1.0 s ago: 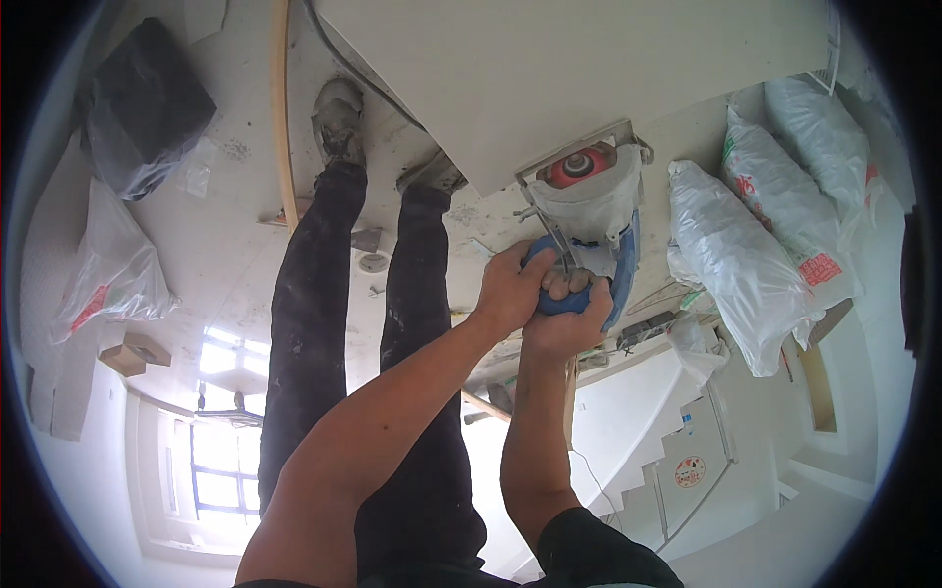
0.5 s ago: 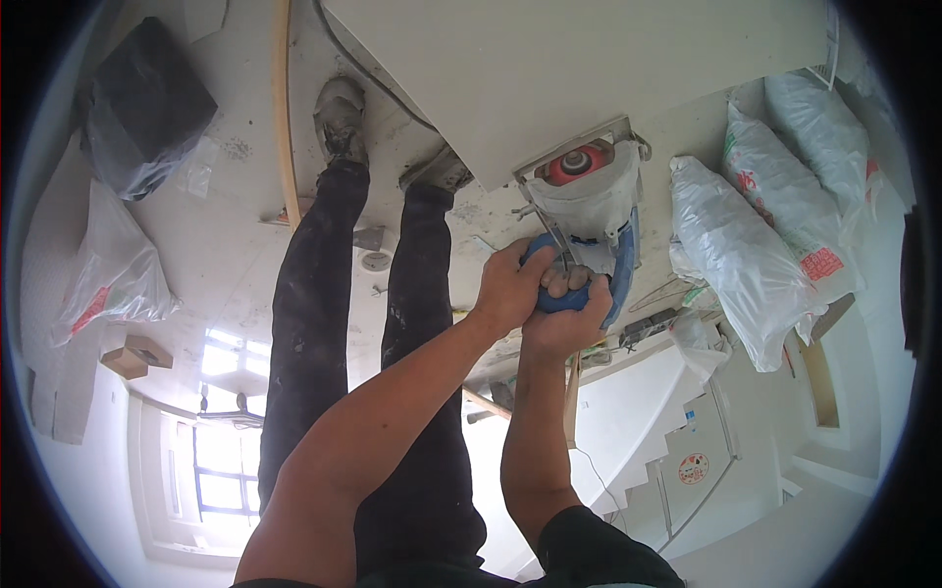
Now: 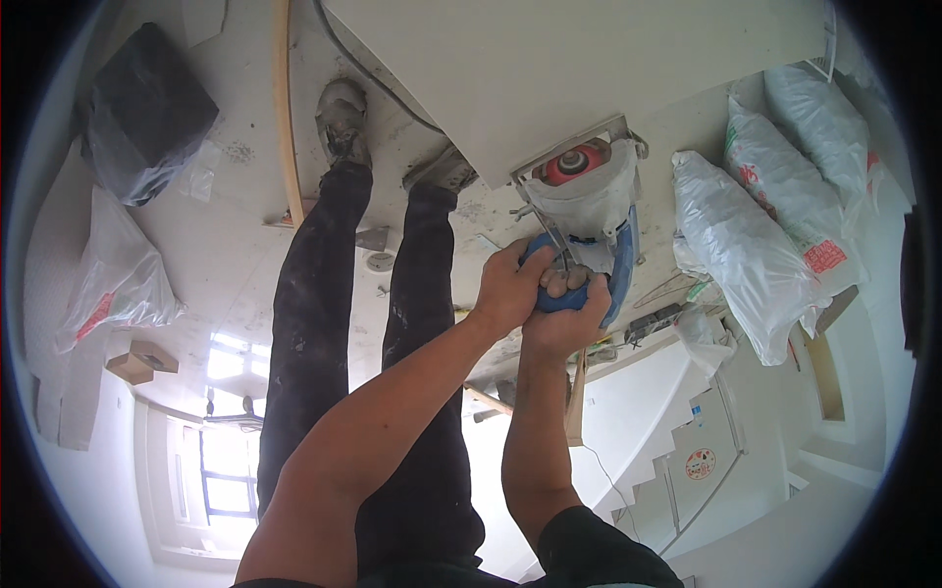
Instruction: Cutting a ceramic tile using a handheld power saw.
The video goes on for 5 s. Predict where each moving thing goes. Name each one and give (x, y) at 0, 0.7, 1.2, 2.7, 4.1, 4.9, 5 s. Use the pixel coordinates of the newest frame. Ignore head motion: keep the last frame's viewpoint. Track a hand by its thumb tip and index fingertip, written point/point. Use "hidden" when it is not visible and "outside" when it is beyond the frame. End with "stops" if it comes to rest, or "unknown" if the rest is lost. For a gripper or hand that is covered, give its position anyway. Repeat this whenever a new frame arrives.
blue handheld power saw: (580, 218) (573, 220) (570, 220) (559, 224) (545, 231) stops
left hand: (545, 251)/(546, 257) (539, 256)/(539, 260) (535, 255)/(534, 263) (525, 260)/(524, 270) (511, 264)/(511, 277) (506, 268)/(505, 284) (504, 268)/(504, 284)
right hand: (599, 279)/(581, 283) (591, 284)/(575, 288) (588, 284)/(572, 287) (576, 288)/(558, 292) (559, 296)/(542, 299) (553, 299)/(537, 300) (548, 299)/(537, 294)

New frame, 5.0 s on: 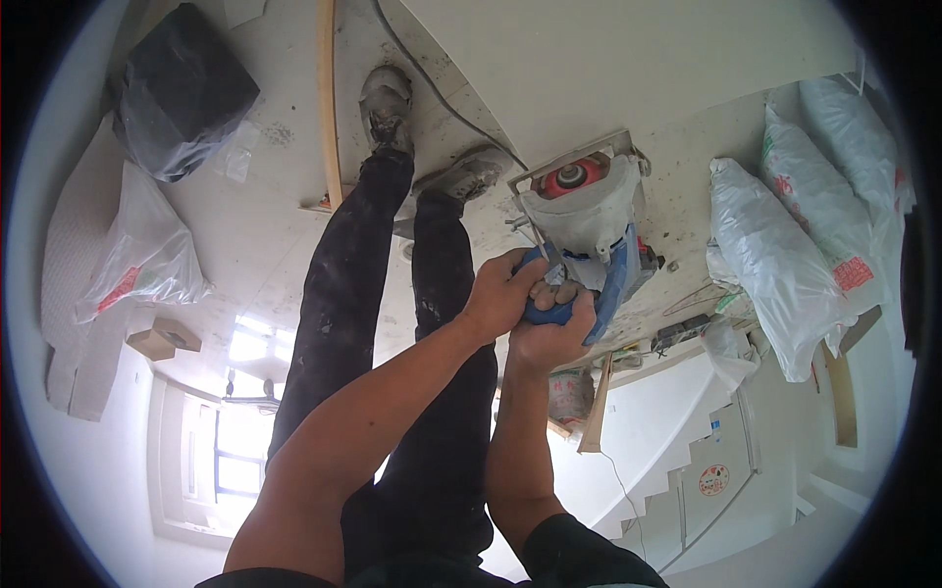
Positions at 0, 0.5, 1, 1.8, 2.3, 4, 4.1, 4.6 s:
blue handheld power saw: (580, 229) (563, 243) (588, 235) (609, 308) (694, 296) (481, 233) (472, 224) (269, 47)
dark power cord: (427, 82) (427, 82) (427, 82) (427, 82) outside (376, 21) (288, 20) (71, 89)
left hand: (542, 262)/(540, 278) (529, 275)/(526, 286) (587, 262)/(556, 243) (410, 263)/(401, 244) outside (386, 65)/(396, 68) (298, 69)/(311, 66) (74, 132)/(78, 124)
right hand: (585, 295)/(574, 289) (571, 310)/(578, 282) (620, 263)/(610, 260) (641, 337)/(636, 331) (755, 355)/(747, 353) (586, 301)/(560, 298) (579, 278)/(549, 277) (335, 39)/(313, 40)

